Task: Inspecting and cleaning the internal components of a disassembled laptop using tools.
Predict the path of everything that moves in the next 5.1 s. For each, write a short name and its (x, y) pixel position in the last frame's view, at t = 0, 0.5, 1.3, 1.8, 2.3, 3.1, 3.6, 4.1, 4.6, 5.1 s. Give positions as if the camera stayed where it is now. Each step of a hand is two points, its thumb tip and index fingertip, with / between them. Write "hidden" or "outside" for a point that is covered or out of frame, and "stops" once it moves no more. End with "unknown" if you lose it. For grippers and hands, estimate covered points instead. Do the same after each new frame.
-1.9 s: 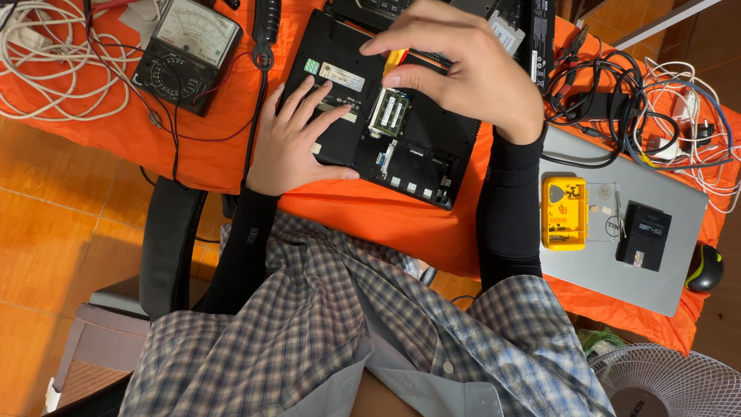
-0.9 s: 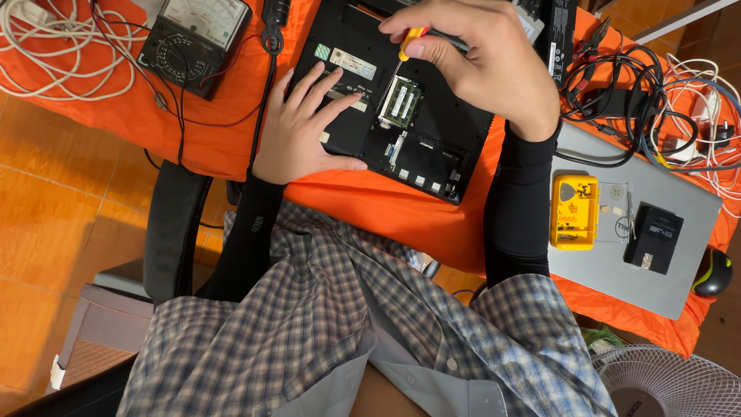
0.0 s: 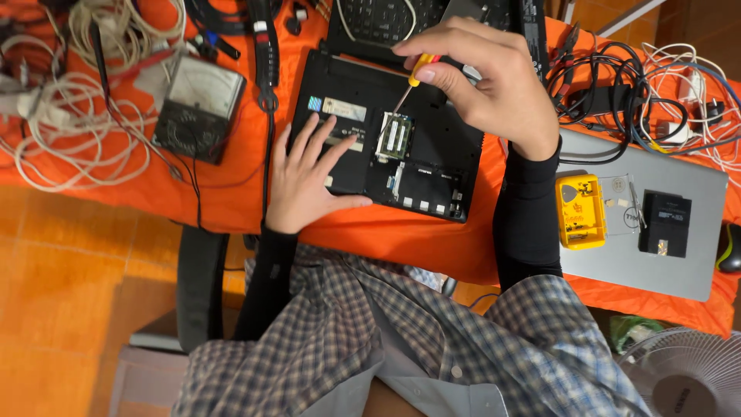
yellow and red screwdriver: (416, 79) (548, 36) (680, 241) (667, 274) (650, 275) (618, 235) (524, 194) (483, 189) hidden hidden
left hand: (369, 202)/(350, 140) (370, 202)/(351, 139) (379, 185)/(358, 117) (379, 186)/(355, 118) (378, 187)/(353, 115) outside outside outside outside/(348, 414) (295, 79)/(285, 67)
right hand: (421, 71)/(412, 53) (591, 24)/(588, 32) (708, 261)/(740, 261) (706, 297)/(736, 294) (689, 295)/(713, 289) (645, 256)/(670, 252) (527, 210)/(530, 209) (479, 205)/(483, 191) (456, 148)/(459, 127) (427, 108)/(422, 93)

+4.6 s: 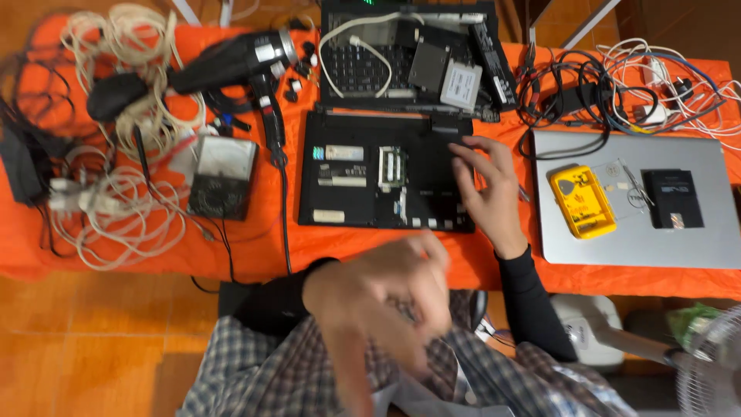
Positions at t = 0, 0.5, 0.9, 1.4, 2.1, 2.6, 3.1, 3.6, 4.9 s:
left hand: (360, 403)/(412, 361) (321, 141)/(312, 134) (326, 137)/(321, 127) (331, 129)/(325, 120) (309, 126)/(306, 114) (320, 126)/(318, 117) (323, 132)/(322, 123) (316, 191)/(303, 165) (309, 207)/(297, 165)
right hand: (462, 161)/(460, 144) (430, 138)/(423, 127) (433, 136)/(425, 126) (434, 136)/(426, 128) (420, 138)/(413, 129) (431, 144)/(423, 137) (431, 154)/(422, 147) (432, 157)/(423, 147) (417, 164)/(410, 143)

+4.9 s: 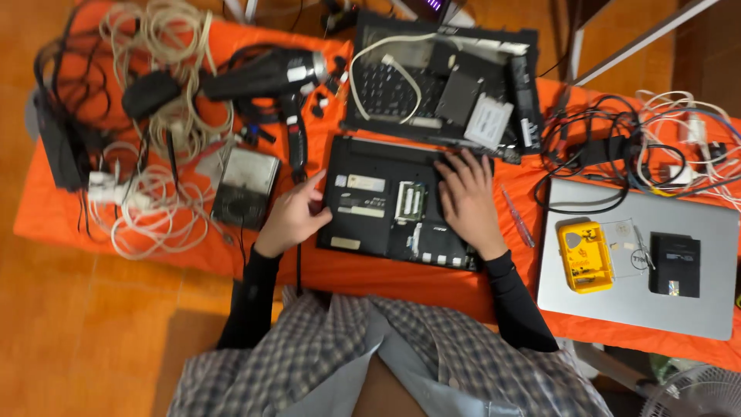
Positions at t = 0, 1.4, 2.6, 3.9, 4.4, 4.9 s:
silver optical disc drive: hidden (324, 209) (318, 215) (316, 227) (317, 226) (307, 199)
left hand: (328, 214)/(322, 171) (330, 236)/(325, 167) (304, 252)/(315, 181) (295, 262)/(312, 196) (296, 261)/(315, 199) (289, 246)/(285, 177)
right hand: (440, 188)/(437, 167) (444, 180)/(440, 161) (444, 188)/(439, 172) (450, 192)/(446, 175) stops

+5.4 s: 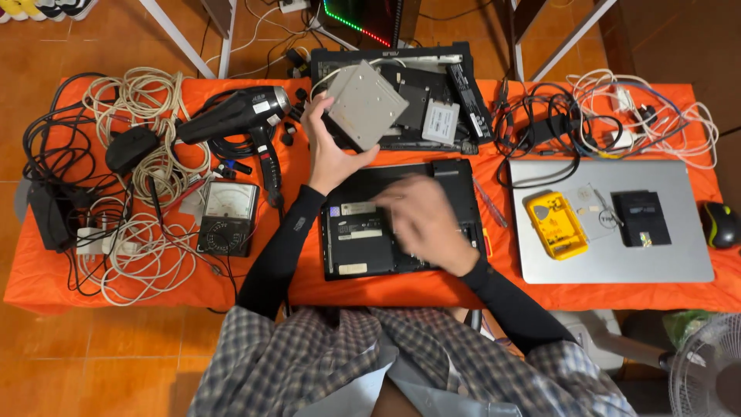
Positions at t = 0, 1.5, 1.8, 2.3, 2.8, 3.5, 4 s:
silver optical disc drive: (365, 105) (358, 100) (366, 105) (365, 103) (365, 102) (373, 109) (406, 133)
left hand: (375, 146)/(331, 99) (368, 137)/(320, 99) (372, 140)/(329, 102) (371, 139)/(328, 101) (371, 139)/(329, 101) (377, 146)/(333, 104) (392, 173)/(376, 120)
right hand: (392, 216)/(375, 202) (225, 354)/(217, 352) (223, 343)/(216, 343) (222, 338)/(221, 342) (221, 340)/(218, 342) (419, 149)/(436, 127) (437, 139)/(428, 137)

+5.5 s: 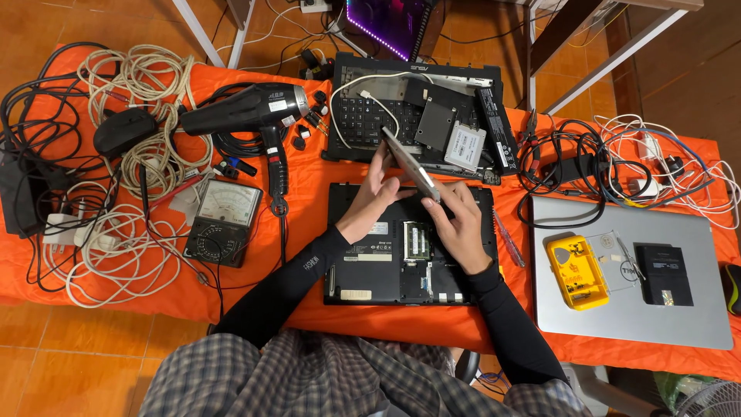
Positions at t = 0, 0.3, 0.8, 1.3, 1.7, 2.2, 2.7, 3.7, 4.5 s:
silver optical disc drive: (410, 166) (400, 173) (396, 180) (392, 177) (397, 181) (401, 186) (406, 183) (426, 168) (422, 158)
left hand: (396, 182)/(385, 138) (395, 186)/(384, 137) (380, 176)/(384, 138) (359, 166)/(394, 163) (361, 167)/(398, 164) (371, 171)/(403, 171) (369, 169)/(403, 168) (404, 202)/(415, 196) (399, 190)/(411, 181)
right hand: (425, 201)/(430, 179) (413, 213)/(418, 184) (403, 224)/(408, 188) (399, 228)/(412, 183) (391, 236)/(422, 169) (390, 240)/(430, 165) (395, 235)/(434, 167) (406, 217)/(453, 160) (433, 192)/(428, 182)

